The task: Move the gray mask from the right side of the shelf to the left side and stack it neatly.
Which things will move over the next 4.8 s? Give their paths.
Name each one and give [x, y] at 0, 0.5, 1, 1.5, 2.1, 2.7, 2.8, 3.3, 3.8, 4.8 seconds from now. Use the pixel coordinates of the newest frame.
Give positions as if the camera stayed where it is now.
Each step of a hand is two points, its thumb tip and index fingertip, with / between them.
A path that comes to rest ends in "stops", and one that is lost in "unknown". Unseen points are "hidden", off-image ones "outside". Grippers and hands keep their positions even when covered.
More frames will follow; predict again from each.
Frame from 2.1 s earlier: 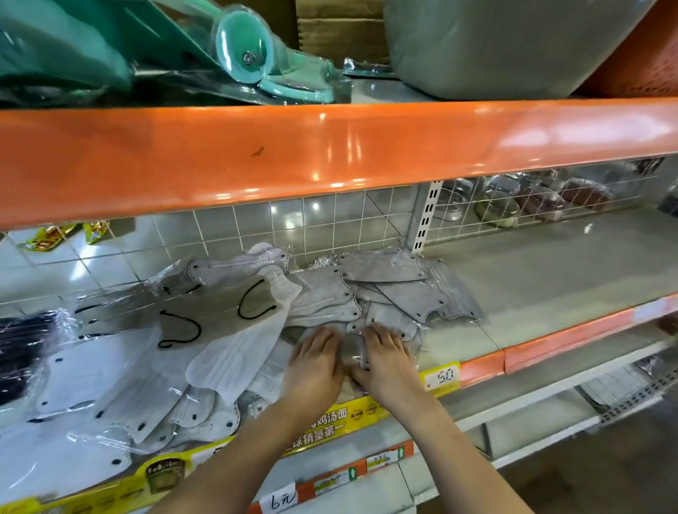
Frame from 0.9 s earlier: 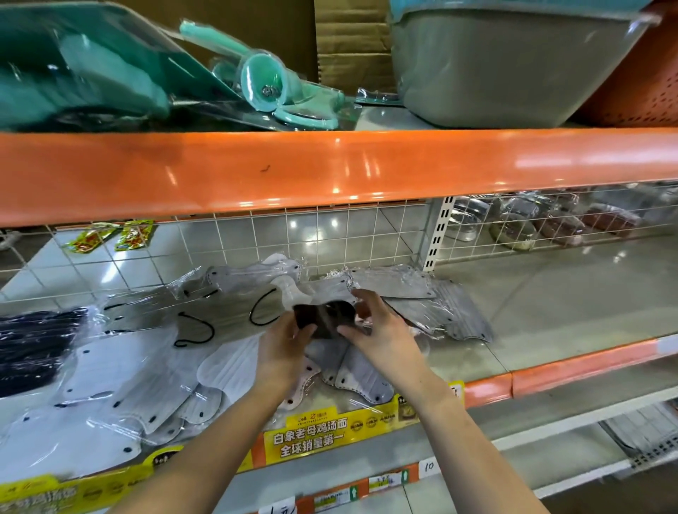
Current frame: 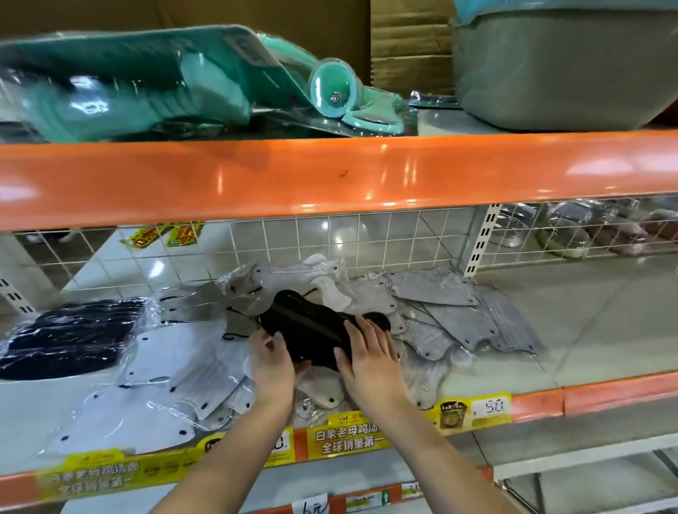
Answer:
black mask in clear wrapper: [307, 329] [311, 343] [271, 332] [217, 347] [95, 366] [88, 362] [86, 361] [71, 362] [62, 367] [62, 367]
black mask in clear wrapper: [367, 325] [370, 344] [361, 352] [361, 352] [361, 352] [361, 352] [361, 352] [361, 352] [361, 352] [337, 349]
left hand: [276, 331]/[276, 329] [274, 335]/[270, 329] [217, 334]/[211, 325] [170, 374]/[180, 338] [36, 382]/[80, 362] [42, 369]/[70, 350] [18, 375]/[66, 339] [72, 349]/[91, 331] [223, 355]/[243, 345] [304, 392]/[303, 373]
right hand: [338, 347]/[348, 333] [333, 370]/[345, 347] [296, 327]/[300, 327] [230, 337]/[231, 333] [113, 375]/[92, 344] [75, 407]/[71, 388] [73, 404]/[78, 382] [78, 363]/[86, 334] [237, 352]/[247, 337] [307, 366]/[324, 355]

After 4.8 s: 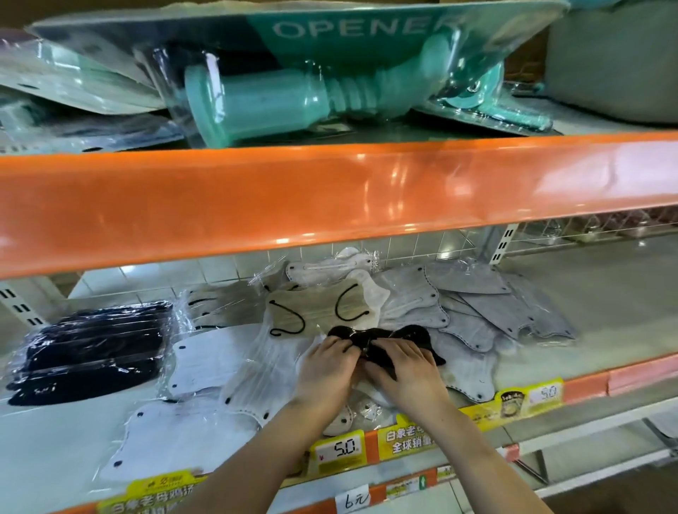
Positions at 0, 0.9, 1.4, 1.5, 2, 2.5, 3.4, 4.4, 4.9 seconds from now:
black mask in clear wrapper: [383, 346] [241, 339] [122, 370] [108, 372] [99, 383] [82, 385] [88, 389] stops
black mask in clear wrapper: hidden hidden hidden hidden hidden hidden hidden [440, 354] [440, 340]
beige mask with black ear loops: [318, 309] [318, 309] [318, 309] [318, 309] [318, 309] [318, 309] [318, 309] [318, 309] [306, 338]
left hand: [357, 392]/[356, 373] [217, 356]/[233, 344] [90, 389]/[109, 362] [76, 402]/[92, 360] [78, 406]/[91, 397] [107, 394]/[112, 375] [378, 365]/[377, 347] [436, 365]/[429, 347] [356, 358]/[332, 338]
right hand: [365, 367]/[374, 353] [277, 369]/[256, 343] [159, 368]/[129, 343] [142, 372]/[113, 346] [97, 388]/[111, 367] [124, 381]/[123, 361] [390, 362]/[387, 346] [453, 359]/[443, 339] [440, 327]/[444, 315]

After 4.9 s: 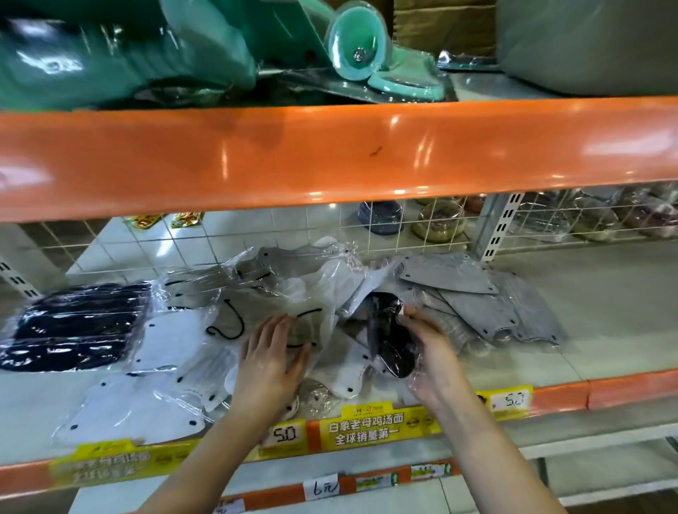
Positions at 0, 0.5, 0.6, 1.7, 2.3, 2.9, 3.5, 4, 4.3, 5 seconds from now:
black mask in clear wrapper: [392, 334] [335, 293] [324, 307] [241, 319] [131, 344] [129, 347] [124, 351] [81, 362] stops
left hand: [307, 346]/[292, 325] [321, 360]/[299, 307] [306, 338]/[301, 310] [177, 350]/[191, 329] [30, 351]/[48, 350] [17, 394]/[45, 352] [51, 356]/[57, 322] [139, 342]/[147, 319] [225, 335]/[234, 326] [367, 351]/[365, 337]
right hand: [393, 321]/[398, 308] [358, 320]/[362, 288] [346, 333]/[357, 292] [221, 346]/[211, 319] [101, 374]/[81, 345] [75, 385]/[77, 358] [64, 371]/[72, 328] [163, 330]/[170, 302] [240, 338]/[253, 320] [375, 372]/[387, 328]

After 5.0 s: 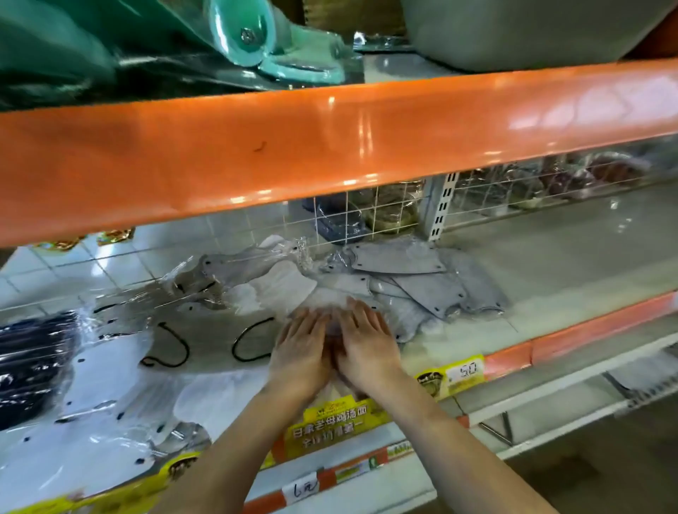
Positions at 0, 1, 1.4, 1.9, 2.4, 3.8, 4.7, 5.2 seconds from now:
black mask in clear wrapper: hidden [336, 324] [323, 285] [354, 291] [310, 336] [69, 370] [43, 405] [31, 411]
left hand: [325, 348]/[323, 334] [317, 314]/[324, 314] [314, 293]/[327, 294] [315, 319]/[324, 305] [267, 325]/[291, 313] outside outside outside
right hand: [338, 366]/[344, 321] [345, 311]/[354, 281] [345, 301]/[346, 300] [377, 295]/[380, 282] [350, 347]/[325, 314] [45, 399]/[43, 377] outside outside

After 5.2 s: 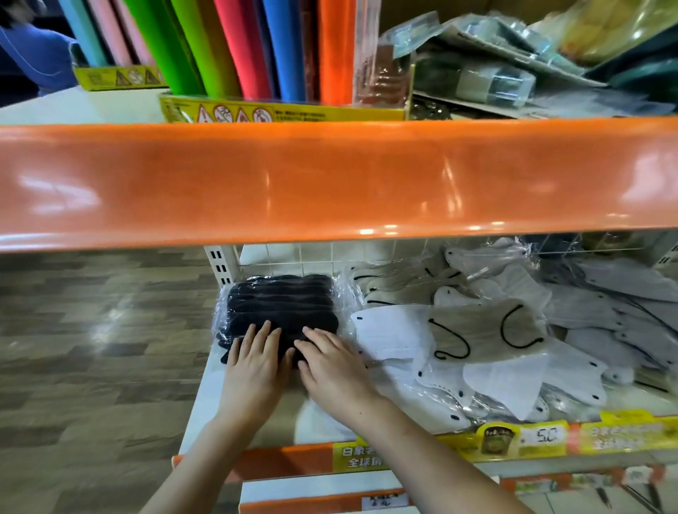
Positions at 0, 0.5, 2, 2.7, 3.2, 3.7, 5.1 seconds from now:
black mask in clear wrapper: [284, 352] [259, 355] stops
black mask in clear wrapper: hidden hidden hidden [528, 294] [540, 298] [547, 320] [361, 327]
left hand: [290, 342]/[276, 347] [410, 336]/[399, 327] [588, 351]/[573, 343] [584, 322]/[607, 310] [594, 304]/[582, 270] [588, 319]/[613, 306] [370, 339]/[374, 329]
right hand: [299, 356]/[295, 338] [420, 348]/[415, 332] [589, 320]/[583, 312] [664, 296]/[649, 287] [641, 305]/[644, 317] outside [433, 358]/[415, 331]

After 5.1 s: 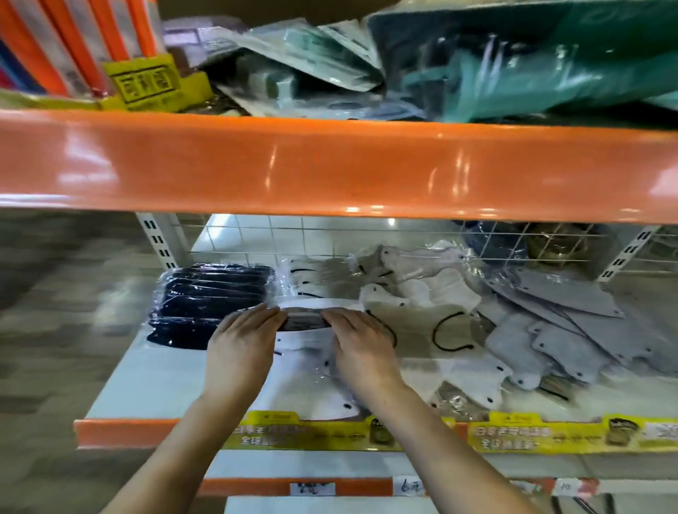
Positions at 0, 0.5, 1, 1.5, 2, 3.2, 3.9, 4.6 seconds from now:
black mask in clear wrapper: [302, 319] [237, 332] [228, 339] [212, 342] [197, 342] stops
left hand: [270, 325]/[282, 317] [173, 348]/[200, 327] [206, 351]/[207, 328] [229, 355]/[228, 335] [360, 342]/[351, 323] [506, 362]/[490, 348] [509, 349]/[505, 334] [516, 346]/[505, 303]
right hand: [339, 349]/[324, 322] [258, 355]/[238, 324] [232, 348]/[225, 318] [245, 335]/[240, 315] [372, 343]/[370, 324] [505, 375]/[513, 330] [520, 378]/[515, 357] [574, 326]/[578, 335]

